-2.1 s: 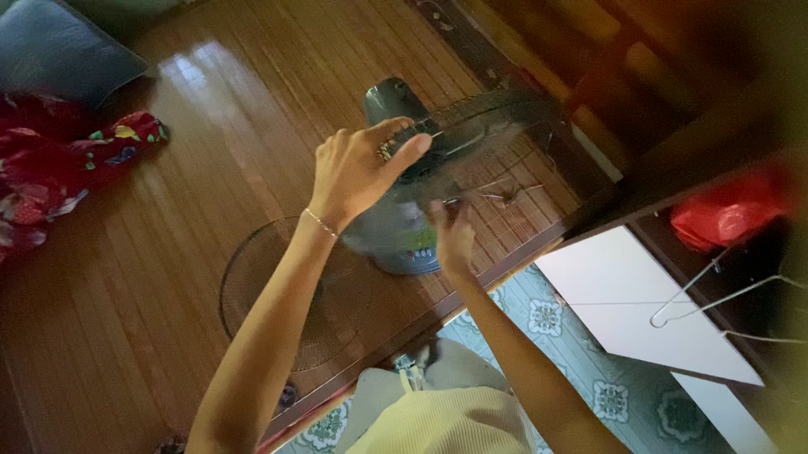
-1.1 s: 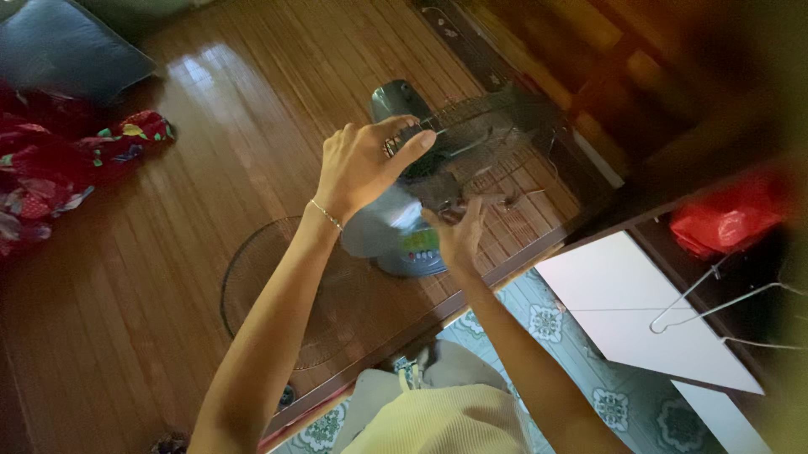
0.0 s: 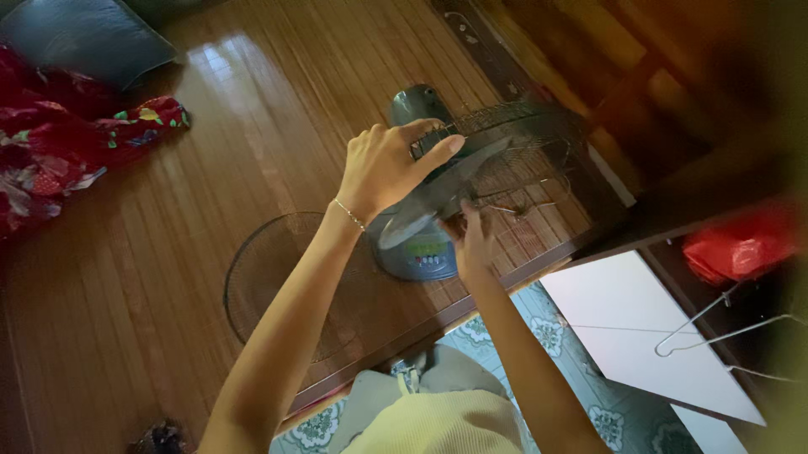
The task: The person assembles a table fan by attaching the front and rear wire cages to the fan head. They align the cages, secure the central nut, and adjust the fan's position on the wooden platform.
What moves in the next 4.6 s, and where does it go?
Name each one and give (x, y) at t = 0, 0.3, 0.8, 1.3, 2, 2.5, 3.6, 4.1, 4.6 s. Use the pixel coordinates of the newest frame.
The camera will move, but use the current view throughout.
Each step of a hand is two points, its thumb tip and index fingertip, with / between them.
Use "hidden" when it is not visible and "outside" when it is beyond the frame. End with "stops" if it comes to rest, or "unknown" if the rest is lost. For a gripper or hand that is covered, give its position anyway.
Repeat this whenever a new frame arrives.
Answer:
clear plastic fan blade: (448, 198) (451, 201) (462, 196) (454, 197) (454, 205) (467, 237) (502, 274) (578, 291) (541, 275)
right hand: (467, 205)/(469, 203) (490, 201)/(464, 194) (449, 209)/(475, 199) (442, 209)/(475, 193) (491, 202)/(455, 205) (492, 236)/(470, 234) (539, 269)/(488, 266) (600, 263)/(560, 259) (550, 248)/(511, 250)

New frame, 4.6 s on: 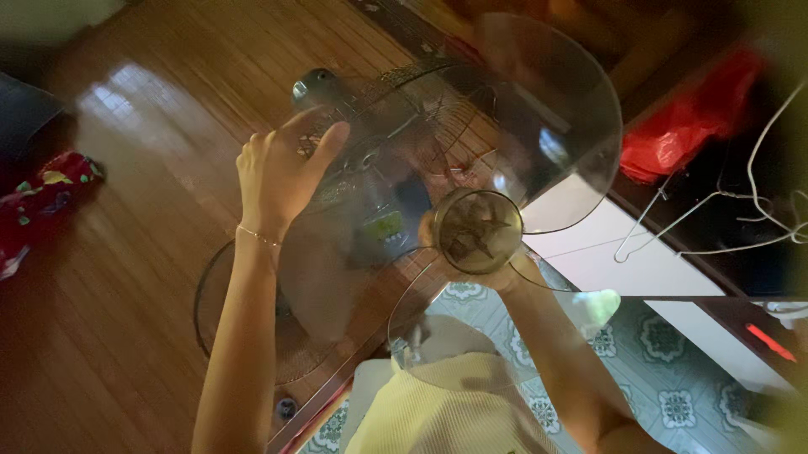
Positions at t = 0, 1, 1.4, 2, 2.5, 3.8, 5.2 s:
clear plastic fan blade: (477, 231) (596, 185) (540, 181) (520, 192) (494, 201) (430, 227) (404, 215)
left hand: (342, 130)/(320, 116) (341, 134)/(321, 116) (338, 141)/(316, 121) (343, 146)/(325, 130) (351, 152)/(324, 133) (349, 142)/(325, 125) (348, 148)/(329, 127)
right hand: (479, 202)/(442, 216) (583, 190)/(581, 184) (515, 219)/(574, 142) (491, 223)/(537, 153) (472, 234)/(515, 169) (423, 249)/(453, 214) (392, 233)/(428, 206)

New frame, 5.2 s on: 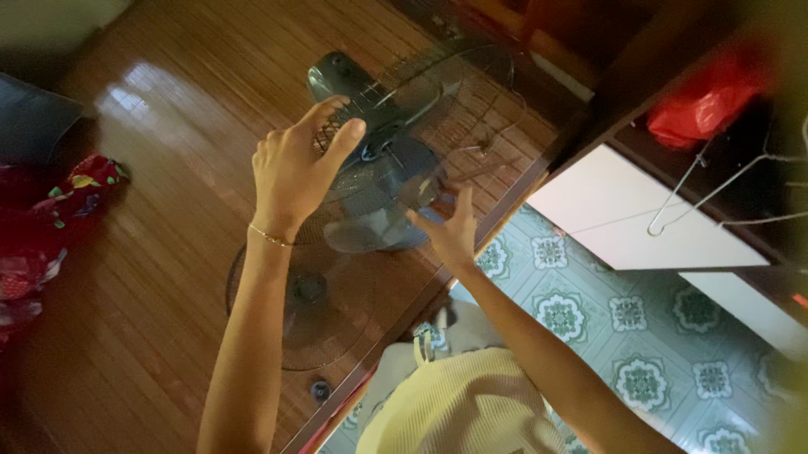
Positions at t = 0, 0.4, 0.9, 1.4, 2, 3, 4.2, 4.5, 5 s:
clear plastic fan blade: (422, 194) (420, 183) (420, 175) (421, 188) (416, 191) (438, 213) (403, 190) (398, 190) (369, 193)
left hand: (363, 124)/(342, 105) (367, 121)/(342, 107) (368, 122)/(345, 99) (366, 125)/(342, 105) (365, 130)/(343, 105) (355, 127)/(335, 105) (335, 138)/(324, 102) (331, 140)/(319, 105) (324, 142)/(313, 105)
right hand: (410, 212)/(446, 184) (400, 207)/(434, 179) (401, 197)/(432, 171) (409, 201)/(436, 171) (424, 212)/(453, 184) (447, 229)/(460, 206) (417, 196)/(443, 158) (416, 199)/(438, 167) (400, 199)/(427, 162)

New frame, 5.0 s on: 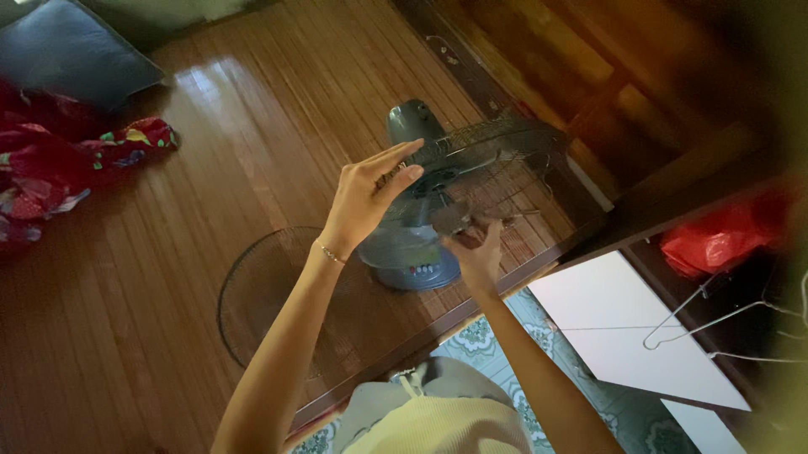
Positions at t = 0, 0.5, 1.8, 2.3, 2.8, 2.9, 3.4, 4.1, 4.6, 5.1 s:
clear plastic fan blade: (453, 219) (446, 200) (443, 195) (431, 194) (460, 186) stops
small dark blade nut: (287, 405) (287, 405) (287, 405) (287, 405) (287, 405) (287, 405) (299, 403) (287, 419) (418, 356) (482, 252)
left hand: (421, 169)/(419, 138) (422, 175)/(420, 145) (421, 167)/(419, 141) (407, 194)/(384, 141) (264, 426)/(242, 401) outside/(216, 451) outside outside (362, 408)/(360, 367) (428, 192)/(397, 123)
right hand: (441, 238)/(472, 214) (435, 216)/(468, 199) (446, 202)/(459, 202) (448, 208)/(440, 213) (383, 321)/(383, 322) (368, 337)/(368, 338) (323, 410)/(298, 404) (280, 430)/(296, 403) (427, 345)/(429, 342) (493, 245)/(478, 243)

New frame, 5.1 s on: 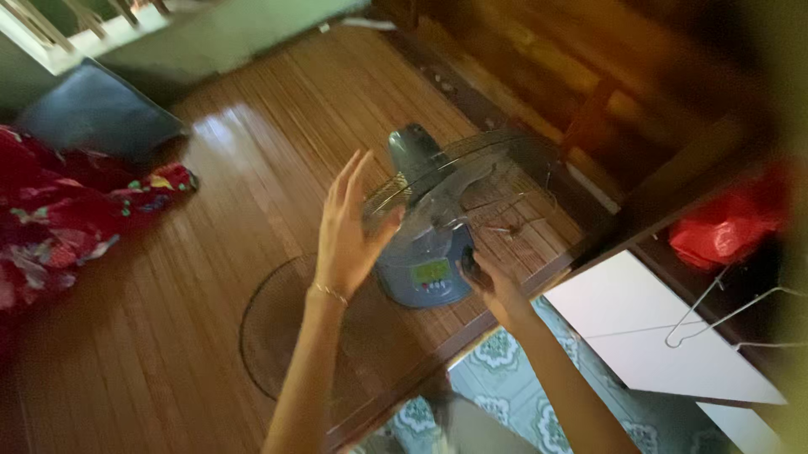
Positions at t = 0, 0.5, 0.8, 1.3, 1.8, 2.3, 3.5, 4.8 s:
small dark blade nut: (470, 265) (455, 239) (449, 228) (449, 224) (462, 234) (452, 237) (446, 228) (449, 228)
left hand: (401, 209)/(368, 150) (404, 181)/(404, 152) (408, 177)/(405, 157) (409, 180)/(409, 155) (407, 185)/(409, 156) (407, 181)/(409, 153) (400, 186)/(405, 156) (424, 204)/(405, 153)
right hand: (480, 257)/(467, 257) (469, 237)/(459, 236) (454, 229)/(459, 231) (444, 232)/(458, 232) (482, 242)/(464, 238) (472, 244)/(460, 242) (456, 235)/(459, 237) (458, 224)/(462, 225)

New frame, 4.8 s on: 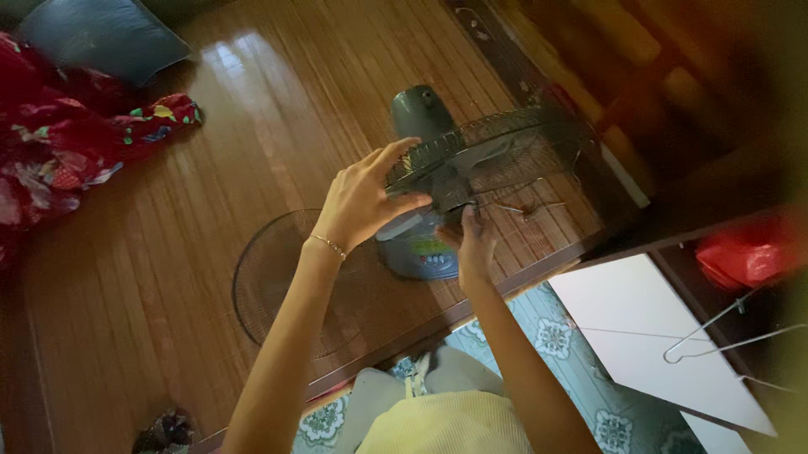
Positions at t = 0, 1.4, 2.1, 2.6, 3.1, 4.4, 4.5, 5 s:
left hand: (430, 202)/(415, 138) (400, 208)/(392, 201) (401, 206)/(392, 204) stops
right hand: (469, 211)/(474, 210) (483, 205)/(450, 232) (482, 204)/(456, 221) (462, 217)/(469, 211) (486, 208)/(460, 223) (450, 219)/(474, 214) (451, 221)/(473, 213) (450, 220)/(478, 204)

